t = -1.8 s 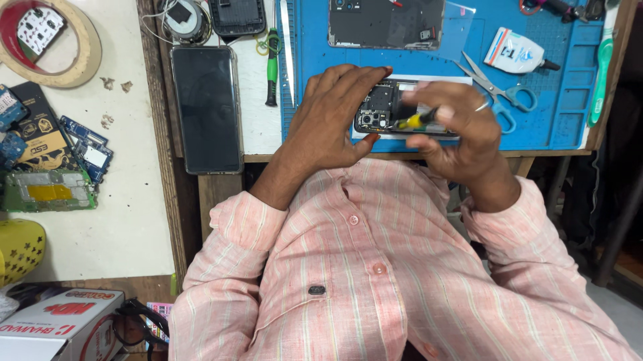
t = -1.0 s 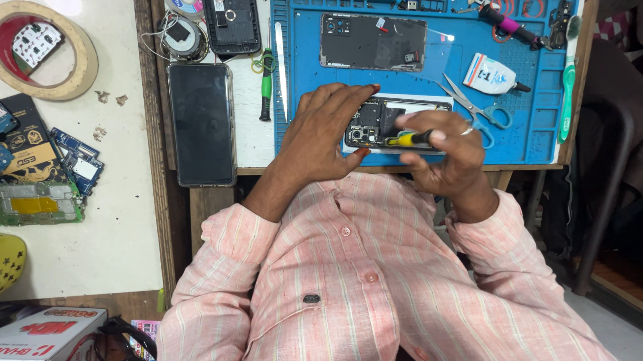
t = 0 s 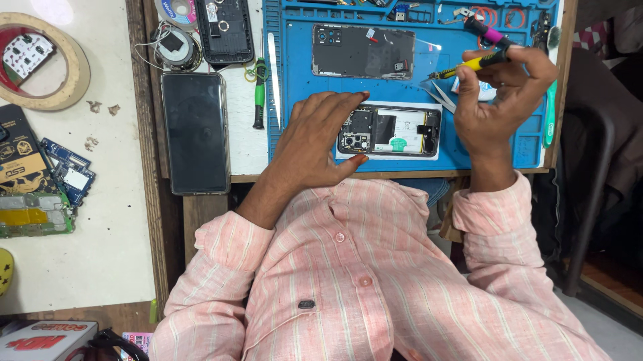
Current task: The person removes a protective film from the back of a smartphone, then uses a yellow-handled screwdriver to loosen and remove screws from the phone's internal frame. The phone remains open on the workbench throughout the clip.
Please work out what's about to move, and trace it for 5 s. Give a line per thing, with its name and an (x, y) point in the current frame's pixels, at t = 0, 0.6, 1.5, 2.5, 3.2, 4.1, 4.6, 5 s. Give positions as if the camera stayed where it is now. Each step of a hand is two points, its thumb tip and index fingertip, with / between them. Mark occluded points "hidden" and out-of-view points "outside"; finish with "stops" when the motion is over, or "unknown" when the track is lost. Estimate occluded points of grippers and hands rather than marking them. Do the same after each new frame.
yellow and black screwdriver: (472, 64) (473, 70) (425, 96) (417, 124) (400, 101) (390, 91) (377, 89) (360, 87)
left hand: (363, 161)/(363, 93) (363, 161)/(362, 94) (366, 140)/(359, 126) (363, 135)/(357, 129) (356, 160)/(356, 77) (355, 159)/(355, 78) (353, 160)/(353, 78) (351, 155)/(342, 76)
right hand: (461, 64)/(511, 53) (460, 69)/(508, 60) (425, 87)/(473, 73) (401, 134)/(463, 120) (387, 113)/(438, 96) (379, 102)/(425, 83) (357, 110)/(401, 73) (355, 110)/(383, 77)

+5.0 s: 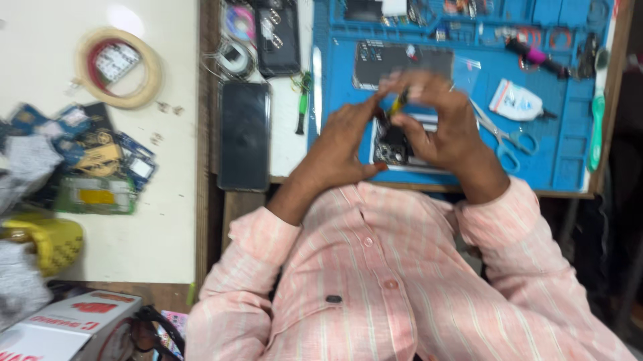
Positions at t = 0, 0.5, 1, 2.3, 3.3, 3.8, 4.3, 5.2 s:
yellow and black screwdriver: (398, 103) (396, 94) (392, 96) (376, 110) (384, 111) (471, 125) (459, 134) (463, 101)
left hand: (383, 168)/(381, 92) (374, 162)/(371, 85) (369, 166)/(365, 88) (365, 168)/(361, 92) (365, 171)/(361, 95) (357, 318)/(381, 296) unknown
right hand: (392, 124)/(422, 95) (375, 113)/(409, 82) (369, 112)/(398, 84) (369, 120)/(388, 94) (370, 123)/(400, 99) (455, 126)/(507, 114) (443, 139)/(491, 127) (449, 103)/(501, 95)

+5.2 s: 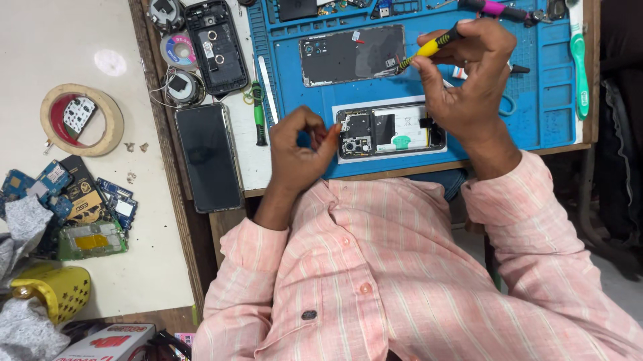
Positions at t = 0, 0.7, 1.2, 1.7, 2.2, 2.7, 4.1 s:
yellow and black screwdriver: (428, 48) (432, 72) (414, 77) (403, 77) (396, 84) (398, 88) (357, 133)
left hand: (342, 121)/(322, 131) (354, 118)/(342, 110) (357, 112)/(349, 100) (351, 105)/(347, 97) (351, 107)/(349, 98) (355, 117)/(349, 98) (359, 151)/(351, 80)
right hand: (416, 54)/(465, 30) (421, 77)/(483, 51) (405, 86)/(459, 60) (394, 88)/(441, 61) (389, 96)/(430, 76) (386, 101)/(435, 77) (358, 150)/(374, 118)

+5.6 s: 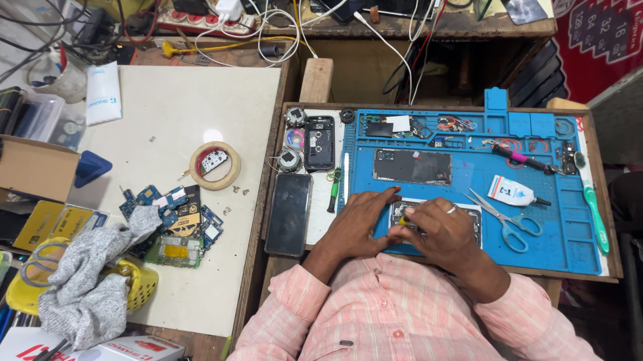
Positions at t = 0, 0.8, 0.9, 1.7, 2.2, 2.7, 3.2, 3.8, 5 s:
yellow and black screwdriver: (405, 218) (407, 232) (398, 238) (456, 182) (462, 192) (455, 194) (447, 207) (438, 215) (406, 220)
left hand: (399, 241)/(398, 186) (393, 247)/(396, 189) (391, 250)/(394, 191) (398, 257)/(397, 193) (406, 229)/(401, 209) (406, 225)/(401, 217) (405, 223)/(401, 219) (403, 259)/(403, 197) (402, 252)/(398, 185)
right hand: (390, 233)/(407, 211) (392, 243)/(411, 223) (393, 250)/(411, 231) (447, 185)/(480, 170) (455, 195)/(497, 179) (449, 196)/(490, 180) (438, 215)/(483, 199) (429, 223)/(464, 209) (401, 234)/(419, 207)

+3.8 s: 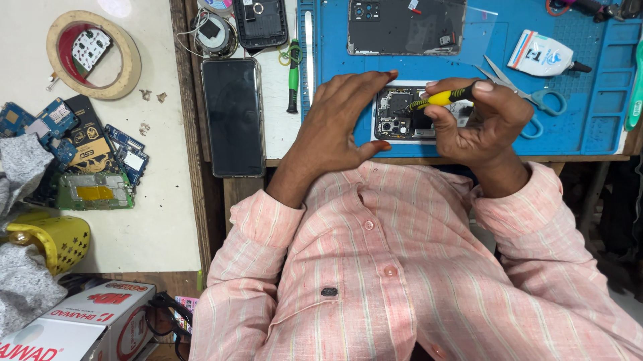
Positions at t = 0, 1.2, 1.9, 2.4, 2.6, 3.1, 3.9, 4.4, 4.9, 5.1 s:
yellow and black screwdriver: (439, 98) (397, 111) (410, 97) (413, 96) (412, 100) (398, 110) (493, 30) (435, 12) (455, 32) (451, 36)
left hand: (388, 153)/(391, 73) (387, 145)/(384, 57) (391, 144)/(386, 50) (391, 143)/(386, 50) (389, 144)/(386, 52) (386, 145)/(384, 51) (395, 144)/(382, 45) (359, 103)/(354, 29) (387, 100)/(381, 75) (383, 92)/(379, 78)
right hand: (425, 109)/(479, 88) (389, 129)/(418, 93) (393, 124)/(437, 79) (397, 121)/(437, 79) (390, 121)/(427, 85) (392, 123)/(417, 95) (459, 45)/(538, 18) (421, 18)/outside (449, 37)/(516, 1) (446, 38)/(511, 4)

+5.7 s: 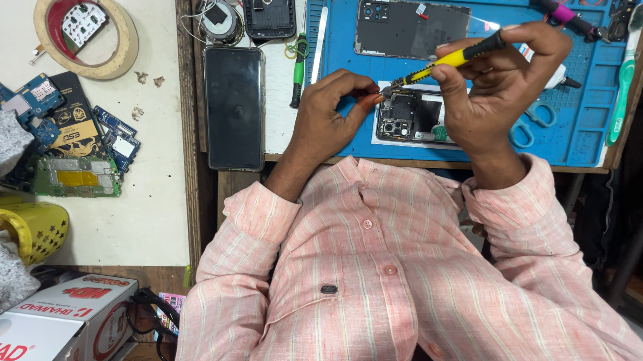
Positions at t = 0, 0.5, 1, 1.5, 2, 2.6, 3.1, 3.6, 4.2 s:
yellow and black screwdriver: (447, 62) (446, 69) (455, 76) (435, 83) (411, 85) (382, 99) (398, 85) (416, 70) (419, 69)
left hand: (380, 98)/(375, 90) (377, 97)/(375, 90) (392, 146)/(389, 63) (388, 154)/(390, 61) (386, 151)/(389, 61) (376, 149)/(377, 58) (371, 148)/(376, 55) (382, 144)/(389, 52) (384, 145)/(391, 50)
right hand: (436, 67)/(506, 42) (433, 78)/(508, 47) (437, 90)/(504, 68) (418, 96)/(473, 72) (400, 102)/(442, 67) (376, 106)/(392, 96) (381, 102)/(420, 69) (397, 92)/(445, 48) (399, 88)/(446, 52)

